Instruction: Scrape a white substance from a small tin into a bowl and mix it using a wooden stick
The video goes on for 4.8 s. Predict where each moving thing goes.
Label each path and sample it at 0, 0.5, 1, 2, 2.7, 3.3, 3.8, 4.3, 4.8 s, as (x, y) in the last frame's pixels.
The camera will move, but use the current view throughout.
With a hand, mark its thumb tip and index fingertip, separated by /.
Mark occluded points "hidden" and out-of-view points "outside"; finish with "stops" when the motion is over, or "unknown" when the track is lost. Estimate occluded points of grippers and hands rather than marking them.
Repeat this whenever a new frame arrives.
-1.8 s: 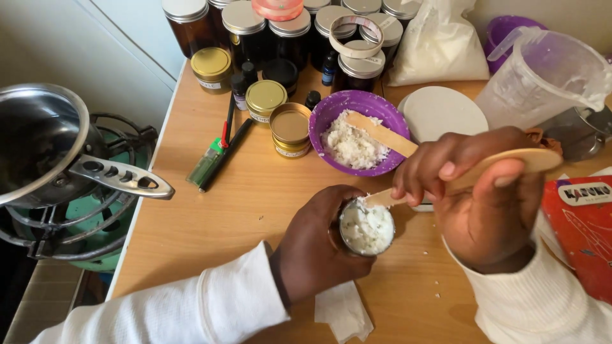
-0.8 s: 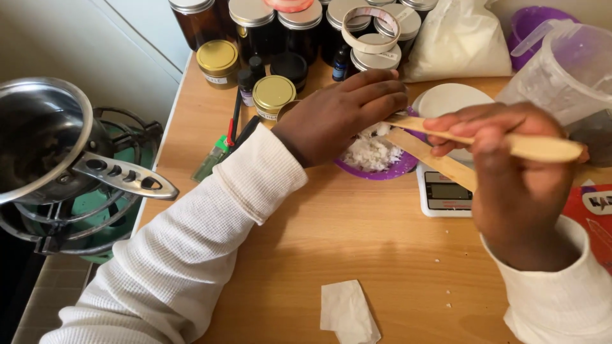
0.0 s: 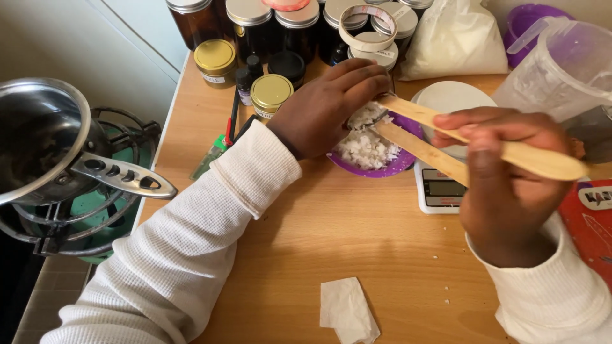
small round metal tin: (368, 114) hidden hidden hidden (362, 111) (389, 172) (419, 241) (385, 236) (385, 236)
flat wooden stick: (481, 138) (465, 133) (458, 146) (485, 125) (471, 151) (482, 124) (515, 88) (480, 99) (414, 65)
left hand: (356, 109)/(390, 83) (369, 115)/(397, 102) (366, 115)/(395, 97) (373, 108)/(401, 97) (350, 114)/(387, 80) (348, 100)/(387, 73) (418, 283)/(418, 221) (412, 255)/(385, 191) (396, 98)/(410, 45)
right hand: (482, 133)/(476, 129) (455, 127)/(450, 127) (440, 139)/(444, 138) (479, 120)/(479, 119) (469, 156)/(486, 146) (476, 111)/(484, 118) (574, 53)/(543, 74) (498, 91)/(495, 89) (453, 144)/(457, 92)

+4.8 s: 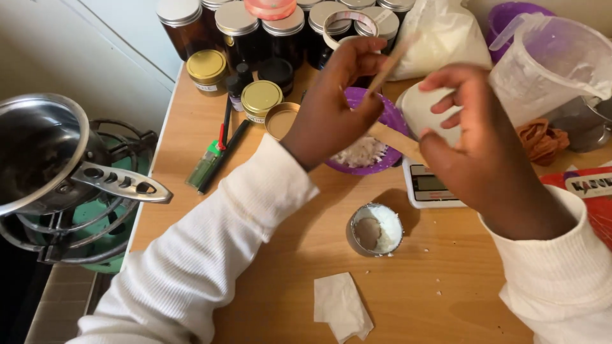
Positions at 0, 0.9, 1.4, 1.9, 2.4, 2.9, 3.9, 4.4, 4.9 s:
flat wooden stick: (390, 65) (293, 60) (298, 78) (295, 87) (318, 82) (328, 80) (294, 70) (253, 44) (342, 90)
flat wooden stick: (404, 144) (375, 131) (359, 134) (373, 142) (396, 130) (378, 137) (379, 136) (393, 136) (394, 141)
left hand: (376, 97)/(384, 47) (323, 48)/(313, 83) (306, 55)/(302, 84) (286, 49)/(286, 77) (330, 34)/(357, 69) (351, 48)/(349, 93) (303, 28)/(325, 76) outside/(272, 30) (325, 48)/(340, 100)
right hand: (431, 139)/(431, 88) (401, 164)/(396, 156) (390, 187)/(370, 140) (407, 194)/(384, 148) (413, 161)/(414, 157) (404, 174)/(387, 128) (416, 185)/(394, 134) (413, 160)/(416, 156) (403, 163)/(423, 168)

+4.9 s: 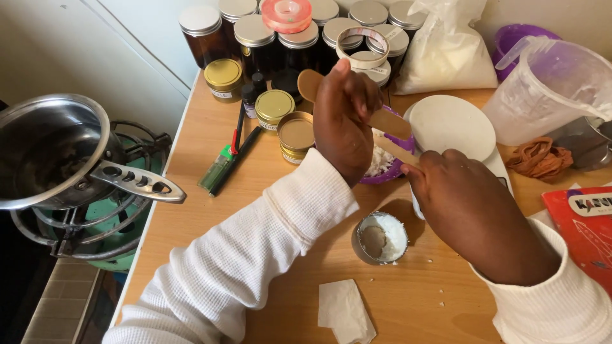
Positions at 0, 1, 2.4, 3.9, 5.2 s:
flat wooden stick: (356, 103) (368, 156) (343, 132) (337, 128) (316, 140)
flat wooden stick: (402, 153) (390, 152) (399, 147) (422, 158) (394, 146)
left hand: (342, 64)/(353, 112) (363, 189)/(349, 149) (346, 128)/(342, 152) (337, 127)/(323, 163) (322, 150)/(292, 131)
right hand: (410, 174)/(429, 180) (401, 175)/(419, 176) (408, 173)/(449, 179) (443, 189)/(473, 196) (411, 170)/(431, 186)

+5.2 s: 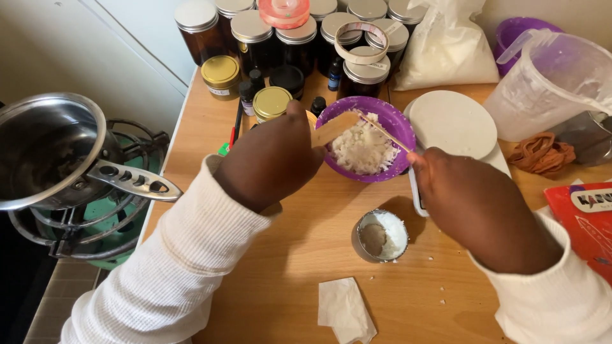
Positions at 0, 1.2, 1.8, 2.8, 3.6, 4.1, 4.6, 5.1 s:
small round metal tin: (381, 236) (381, 236) (376, 224) stops
flat wooden stick: (318, 136) (497, 114) (458, 160) (429, 204) (406, 189) (418, 181) (434, 190) (428, 203)
flat wooden stick: (397, 141) (407, 149) stops
left hand: (323, 146)/(292, 126) (400, 229)/(393, 202) (381, 264)/(368, 188) (376, 256)/(373, 197) (375, 258)/(373, 196) (381, 261)/(370, 193) (371, 261)/(377, 199) (372, 261)/(376, 199)
right hand: (414, 166)/(434, 182) outside/(601, 77) (570, 106)/(478, 126) (500, 218)/(426, 210) (460, 171)/(409, 188) (500, 145)/(431, 180) (511, 188)/(443, 191) (492, 208)/(432, 206)

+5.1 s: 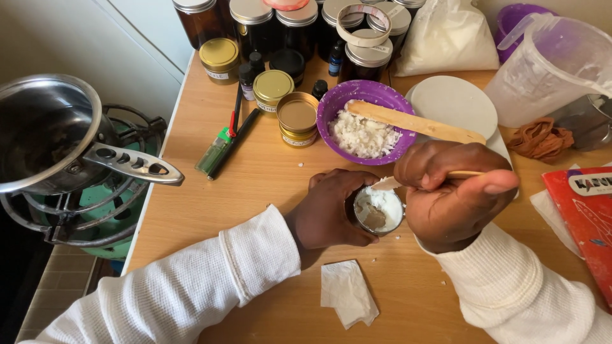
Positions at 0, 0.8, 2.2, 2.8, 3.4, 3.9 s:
flat wooden stick: (435, 178) (419, 167) (428, 189) (409, 171) (422, 161) (442, 167)
right hand: (503, 177)/(437, 184) (487, 150)/(427, 167) (487, 206)/(416, 199) (461, 157)/(409, 174) (487, 135)/(422, 173) (520, 149)/(444, 174)

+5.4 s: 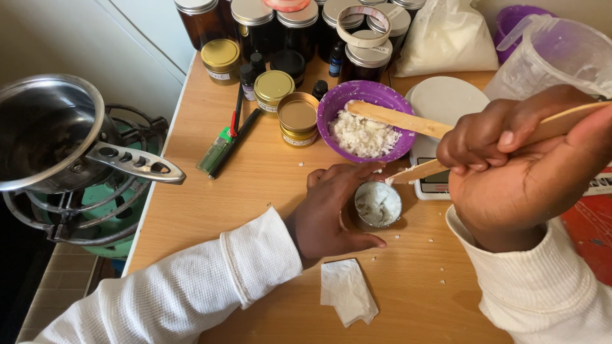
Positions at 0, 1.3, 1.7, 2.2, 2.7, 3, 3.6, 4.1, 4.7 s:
flat wooden stick: (497, 143) (457, 157) (463, 151) (454, 151) (431, 169) (423, 177) (419, 165) (401, 173) (431, 170)
left hand: (387, 252)/(381, 164) (389, 255)/(393, 177) (382, 230)/(369, 172) (377, 237)/(373, 170) (378, 241)/(374, 180) (376, 243)/(374, 184) (375, 241)/(374, 186) (377, 242)/(375, 190) (375, 240)/(374, 185)
right hand: (610, 119)/(513, 141) (544, 135)/(454, 164) (564, 128)/(468, 160) (544, 126)/(457, 157) (507, 160)/(446, 180) (497, 172)/(443, 188) (492, 150)/(443, 171) (447, 140)/(414, 173) (514, 162)/(448, 180)

